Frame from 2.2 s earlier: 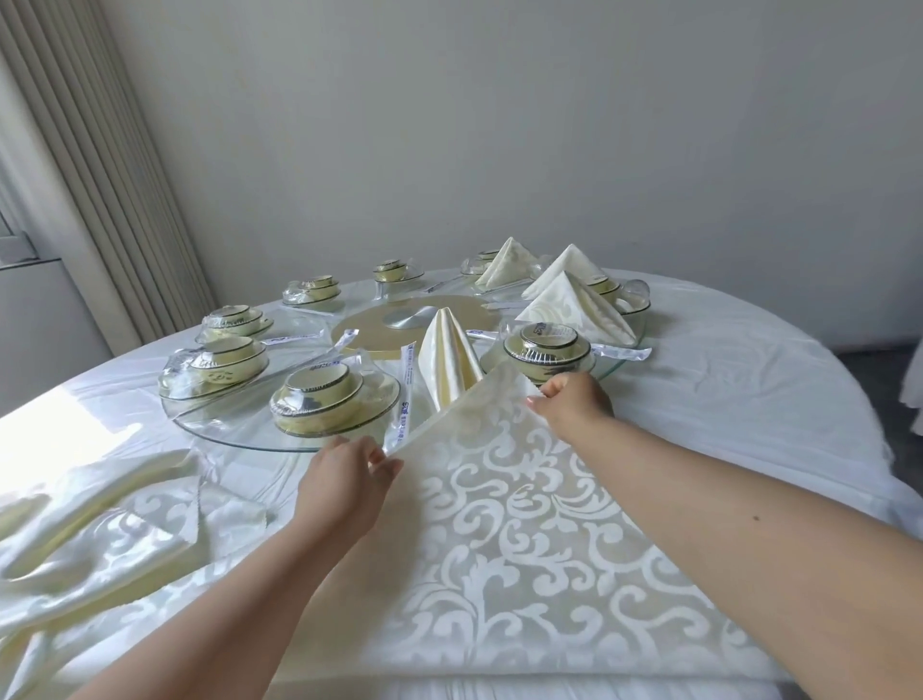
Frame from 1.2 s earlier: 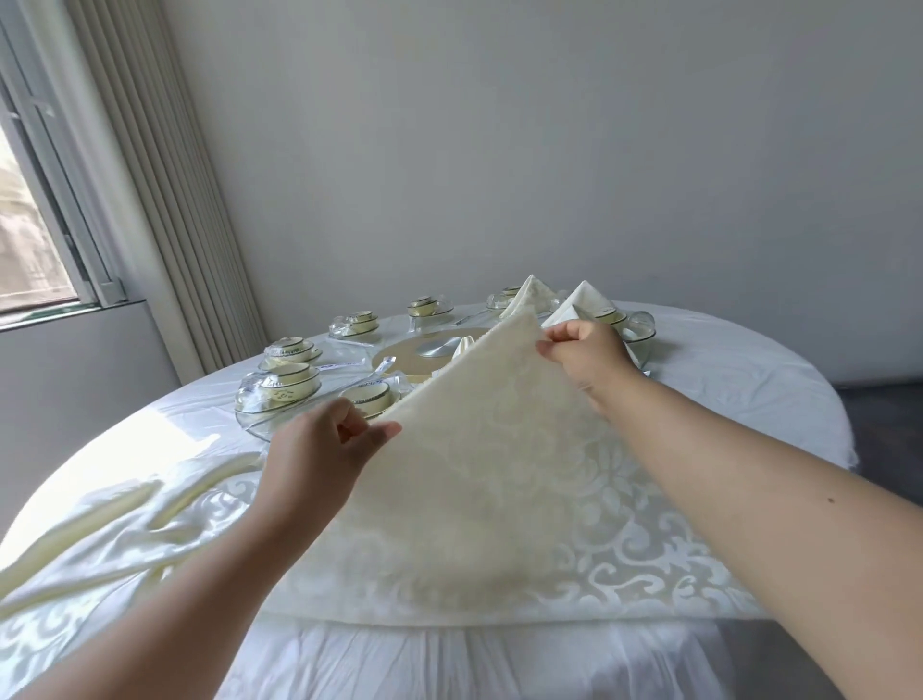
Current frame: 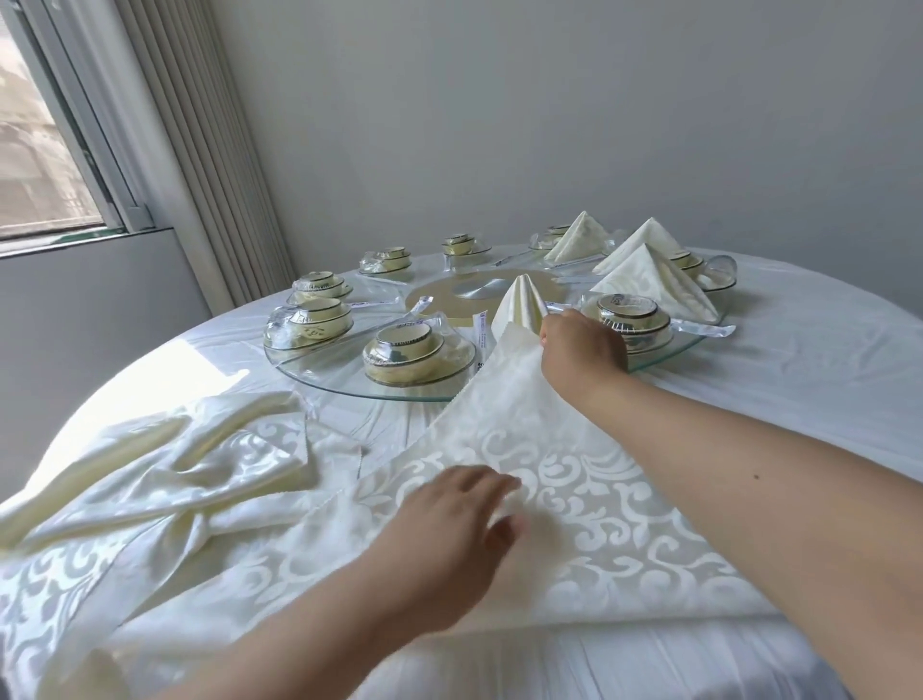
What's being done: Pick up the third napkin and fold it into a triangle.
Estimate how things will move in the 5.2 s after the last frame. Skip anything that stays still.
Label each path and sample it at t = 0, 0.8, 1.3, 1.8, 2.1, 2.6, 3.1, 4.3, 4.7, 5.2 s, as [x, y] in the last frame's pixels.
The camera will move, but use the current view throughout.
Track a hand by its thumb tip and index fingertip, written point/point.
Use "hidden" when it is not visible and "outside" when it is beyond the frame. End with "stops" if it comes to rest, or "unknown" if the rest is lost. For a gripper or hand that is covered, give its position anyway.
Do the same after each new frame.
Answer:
cream patterned cloth napkin: [531, 505] [521, 486] [560, 515] [560, 515] [560, 515] [551, 495] [548, 494] [521, 470] stops
left hand: [520, 505]/[523, 465] [554, 565]/[535, 481] [503, 581]/[496, 481] [506, 548]/[487, 464] [862, 557]/[820, 494] [872, 563]/[866, 524] [895, 576]/[891, 534] [680, 567]/[688, 511] [609, 569]/[620, 519] [392, 583]/[415, 522]
right hand: [564, 337]/[547, 327] [515, 425]/[517, 406] [651, 515]/[649, 458] outside outside [903, 558]/[883, 529] outside [840, 567]/[770, 479] [619, 513]/[598, 476] [461, 531]/[474, 445]

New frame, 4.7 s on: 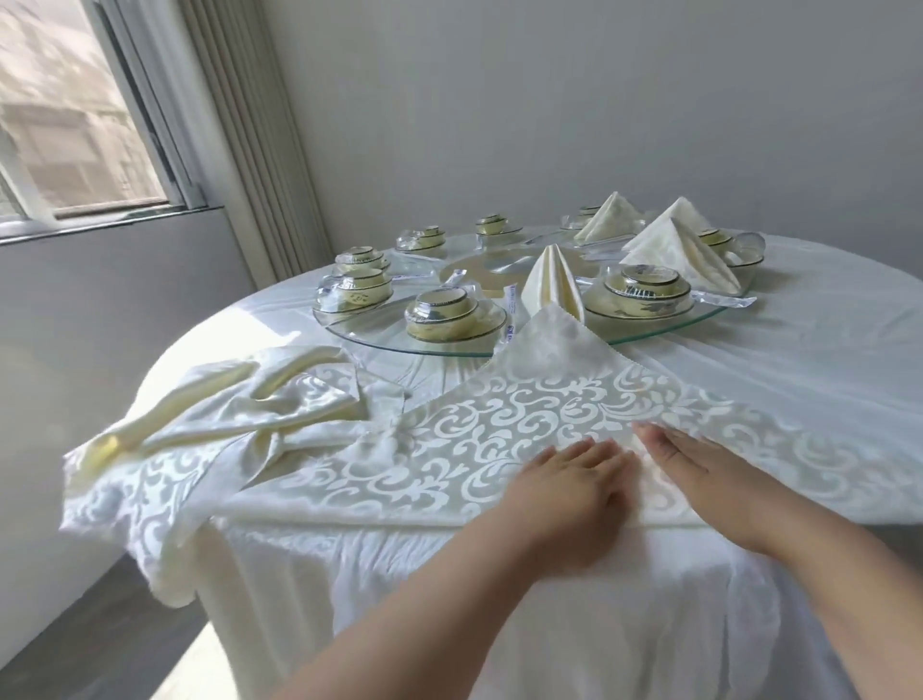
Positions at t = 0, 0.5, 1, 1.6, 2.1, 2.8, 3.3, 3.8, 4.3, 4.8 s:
cream patterned cloth napkin: [555, 419] [555, 419] [555, 419] [554, 410] [550, 416] [571, 441] [537, 482] [528, 482] [527, 468] [570, 458]
left hand: [625, 482]/[638, 447] [441, 485]/[460, 443] [326, 511]/[368, 473] [269, 517]/[297, 493] [270, 483]/[277, 463] [346, 355]/[343, 346] [369, 394]/[366, 380] [442, 378]/[427, 389] [492, 354]/[470, 357] [524, 382]/[493, 374]
right hand: [635, 431]/[620, 411] [503, 426]/[513, 378] [461, 485]/[455, 434] [460, 484]/[456, 440] [457, 481]/[455, 434] [445, 481]/[462, 500] [504, 503]/[498, 433] [557, 524]/[541, 445] [544, 468]/[523, 441] [533, 484]/[501, 449]

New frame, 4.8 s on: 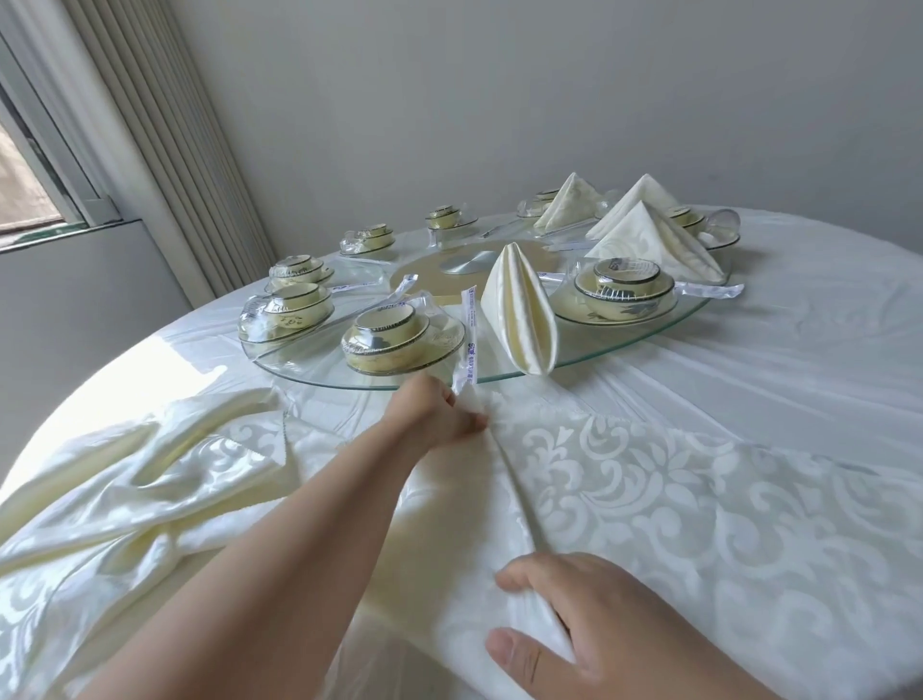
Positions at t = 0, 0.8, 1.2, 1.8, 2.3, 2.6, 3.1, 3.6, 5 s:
cream patterned cloth napkin: [548, 520] [564, 526] [594, 556] [594, 556] [594, 556] [594, 556] [619, 553] [645, 563] [582, 549]
left hand: [484, 416]/[446, 414] [484, 412]/[441, 408] [436, 448]/[454, 439] [431, 546]/[428, 488] [522, 499]/[505, 441] [531, 503]/[506, 436] [533, 514]/[510, 434] [527, 495]/[509, 435] [524, 495]/[498, 431]
right hand: [500, 660]/[457, 542] [513, 647]/[472, 627] outside/[481, 639] outside/[508, 610] [585, 698]/[535, 648] unknown

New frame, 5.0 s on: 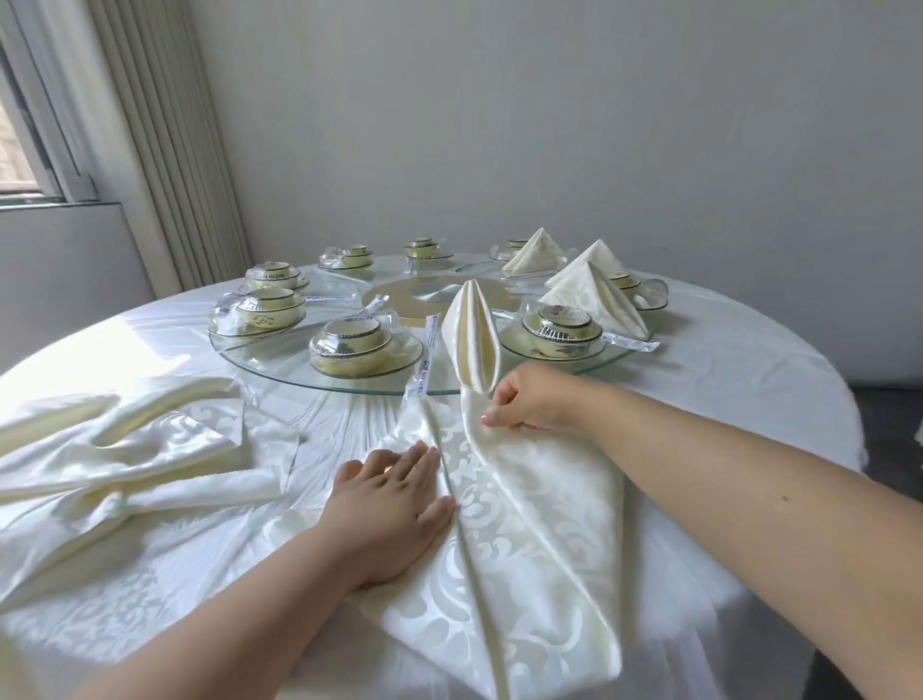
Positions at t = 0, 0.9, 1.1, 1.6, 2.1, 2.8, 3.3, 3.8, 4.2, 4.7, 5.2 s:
cream patterned cloth napkin: [490, 534] [461, 531] [458, 532] [462, 513] [459, 528] [457, 529] [455, 470] [461, 329] [475, 582] [448, 553] [446, 540]
left hand: [451, 490]/[439, 436] [429, 443]/[449, 420] [428, 444]/[441, 433] [439, 444]/[443, 416] [413, 445]/[428, 429] [407, 463]/[378, 455] [404, 385]/[359, 378] [409, 301]/[353, 304] [426, 610]/[401, 600] [390, 541]/[356, 549] [399, 518]/[387, 462]
right hand: [482, 423]/[504, 425] [443, 421]/[461, 397] [426, 442]/[435, 431] [459, 643]/[398, 596] [473, 435]/[490, 425] [462, 452]/[491, 426] [467, 376]/[486, 368] [514, 312]/[532, 304] [516, 557]/[562, 546] [476, 485]/[512, 481] [466, 488]/[506, 486]

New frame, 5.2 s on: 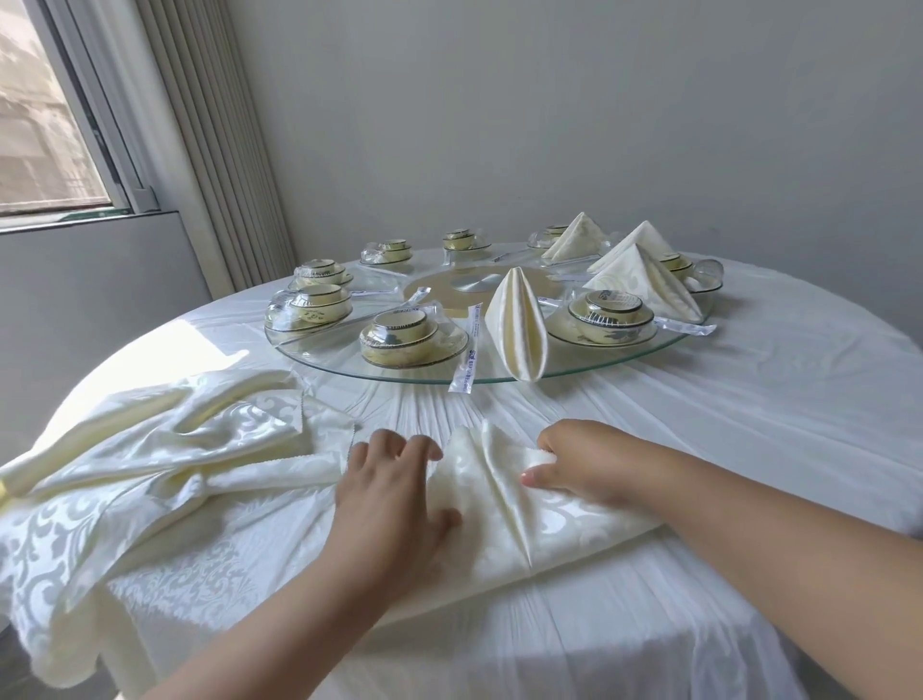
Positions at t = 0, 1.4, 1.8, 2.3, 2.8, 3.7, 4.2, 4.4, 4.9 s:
cream patterned cloth napkin: [505, 520] [556, 503] [587, 537] [587, 578] [587, 578] [537, 469] [526, 466] stops
left hand: [454, 500]/[441, 446] [556, 550]/[539, 480] [582, 579]/[556, 488] [590, 593]/[558, 490] outside/[561, 529] [470, 420]/[465, 465] [468, 406]/[459, 437] [472, 405]/[461, 441] [462, 407]/[447, 412]
right hand: [518, 472]/[558, 471] [488, 413]/[530, 428] [597, 434]/[624, 464] [494, 393]/[459, 426] [597, 477]/[526, 465] [576, 456]/[569, 423] [562, 464]/[568, 464] [572, 454]/[585, 470] [574, 441]/[572, 441]

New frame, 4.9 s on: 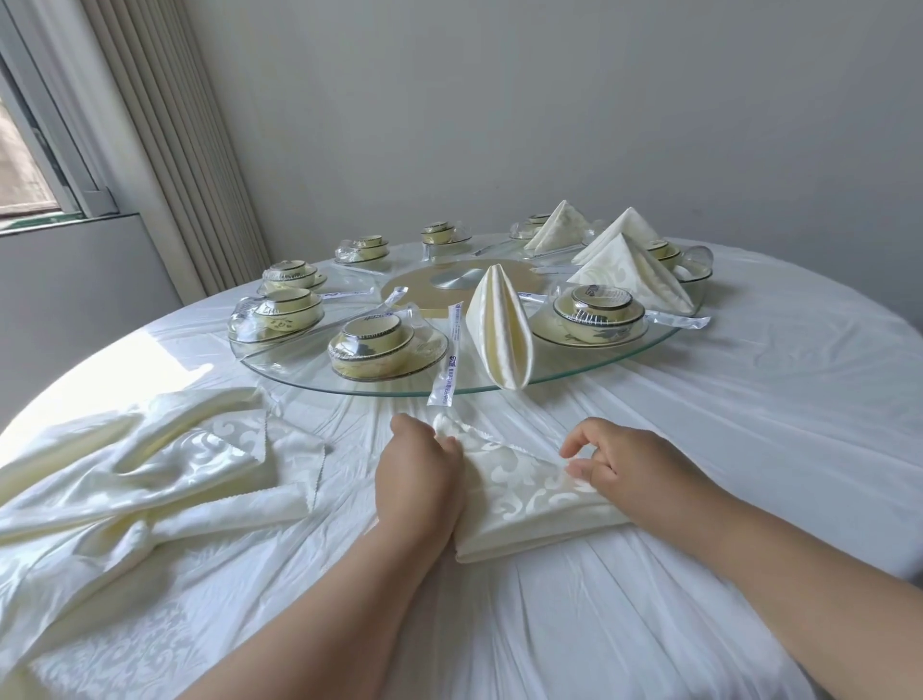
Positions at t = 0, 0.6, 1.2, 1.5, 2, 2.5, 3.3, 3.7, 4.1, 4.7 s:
cream patterned cloth napkin: [512, 498] [508, 504] [515, 496] [515, 504] [515, 504] [515, 504] [510, 504] [520, 493] [515, 440] [460, 420]
left hand: [441, 425]/[425, 430] [444, 427]/[437, 429] [513, 503]/[498, 446] [522, 519]/[507, 446] [525, 521]/[506, 442] [486, 482]/[461, 427] [474, 551]/[496, 500] [494, 434]/[470, 446] [499, 333]/[472, 358] [318, 337]/[315, 366]
right hand: [565, 458]/[563, 459] [557, 471]/[551, 476] [577, 472]/[544, 470] [554, 420]/[551, 418] [485, 439]/[471, 417] [540, 550]/[518, 461] [544, 566]/[515, 473] [527, 520]/[537, 486] [506, 428]/[540, 431] [490, 414]/[522, 436]

